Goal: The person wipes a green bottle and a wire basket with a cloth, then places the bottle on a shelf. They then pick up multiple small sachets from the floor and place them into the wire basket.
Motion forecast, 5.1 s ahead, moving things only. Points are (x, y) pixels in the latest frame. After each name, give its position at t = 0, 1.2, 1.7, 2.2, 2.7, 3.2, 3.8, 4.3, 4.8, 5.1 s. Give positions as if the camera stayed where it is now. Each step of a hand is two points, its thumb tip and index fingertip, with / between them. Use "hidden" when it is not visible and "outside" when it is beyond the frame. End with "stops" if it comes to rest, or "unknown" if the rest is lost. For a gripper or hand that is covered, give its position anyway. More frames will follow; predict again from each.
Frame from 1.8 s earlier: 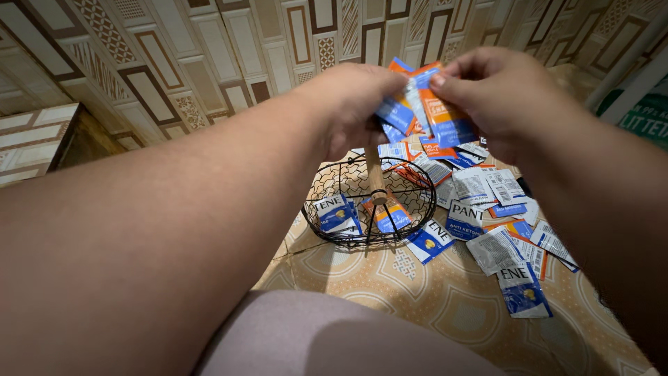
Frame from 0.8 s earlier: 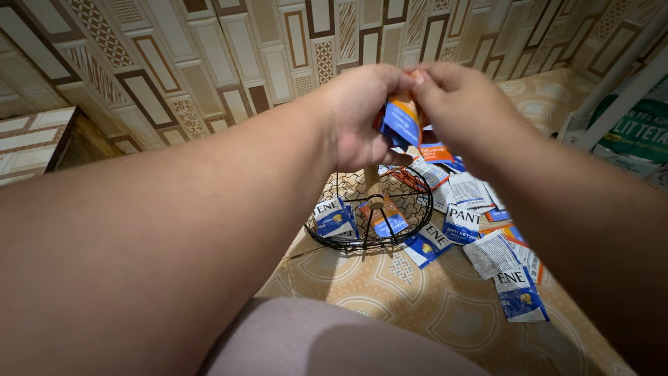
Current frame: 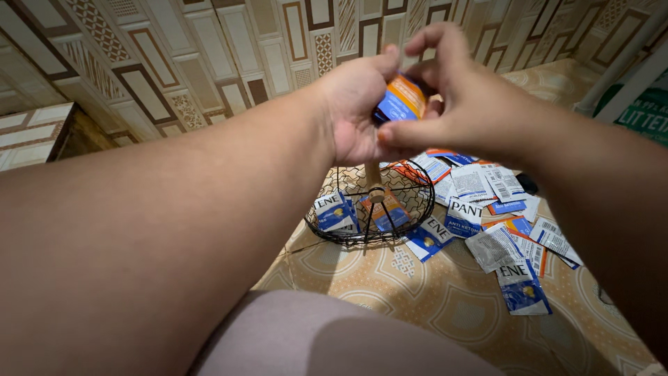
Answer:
stack of orange and blue sachets: (401, 101) (439, 103) (454, 260) (464, 261) stops
blue and white Pantene sachet: (463, 218) (463, 218) (463, 218) (461, 183) (351, 190) (329, 199) stops
blue and white Pantene sachet: hidden hidden hidden hidden hidden hidden hidden (499, 153) (448, 112) (438, 119)
white-backed Pantene sachet: hidden hidden hidden hidden hidden hidden (462, 184) (471, 125) (394, 78) (391, 97)
left hand: (392, 43)/(435, 87) outside/(481, 85) (387, 146)/(373, 143) (376, 125)/(367, 142) (313, 188)/(314, 194) (309, 186)/(312, 190) (308, 183)/(309, 185) (382, 101)/(382, 92) (386, 85)/(383, 51) (389, 91)/(382, 69)
right hand: (396, 134)/(414, 49) (444, 77)/(433, 70) (450, 249)/(449, 232) (464, 182)/(469, 166) (355, 184)/(357, 178) (460, 140)/(464, 146) (475, 195)/(481, 181) (482, 130)/(486, 130) (444, 81)/(431, 61) (439, 102)/(415, 86)

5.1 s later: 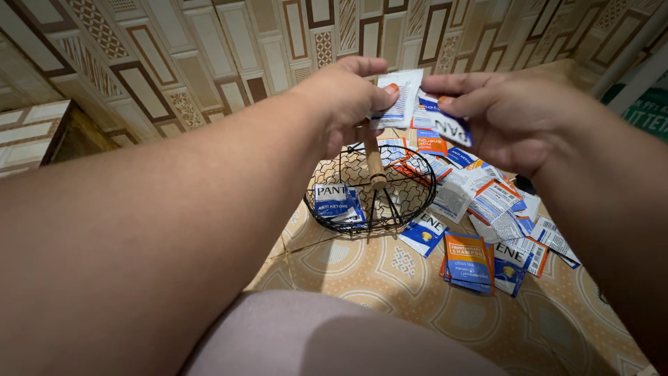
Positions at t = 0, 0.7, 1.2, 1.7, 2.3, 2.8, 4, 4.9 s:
blue and white Pantene sachet: (443, 120) (353, 185) (336, 200) (336, 200) (336, 200) (336, 200) hidden hidden
white-backed Pantene sachet: (397, 99) (292, 116) (312, 114) (351, 118) (328, 106) (314, 126) (323, 156) (323, 156)
white-backed Pantene sachet: hidden hidden hidden hidden (349, 115) (437, 109) (337, 153) (338, 174)
left hand: (395, 93)/(388, 71) (291, 115)/(286, 106) (309, 117)/(304, 103) (349, 119)/(351, 100) (323, 107)/(327, 112) (299, 138)/(301, 148) (319, 158)/(325, 157) (310, 183)/(319, 198)
right hand: (444, 105)/(420, 89) (371, 174)/(362, 170) (368, 173)/(365, 185) (360, 117)/(365, 97) (361, 112)/(357, 108) (460, 100)/(455, 104) (360, 160)/(352, 170) (409, 135)/(403, 139)

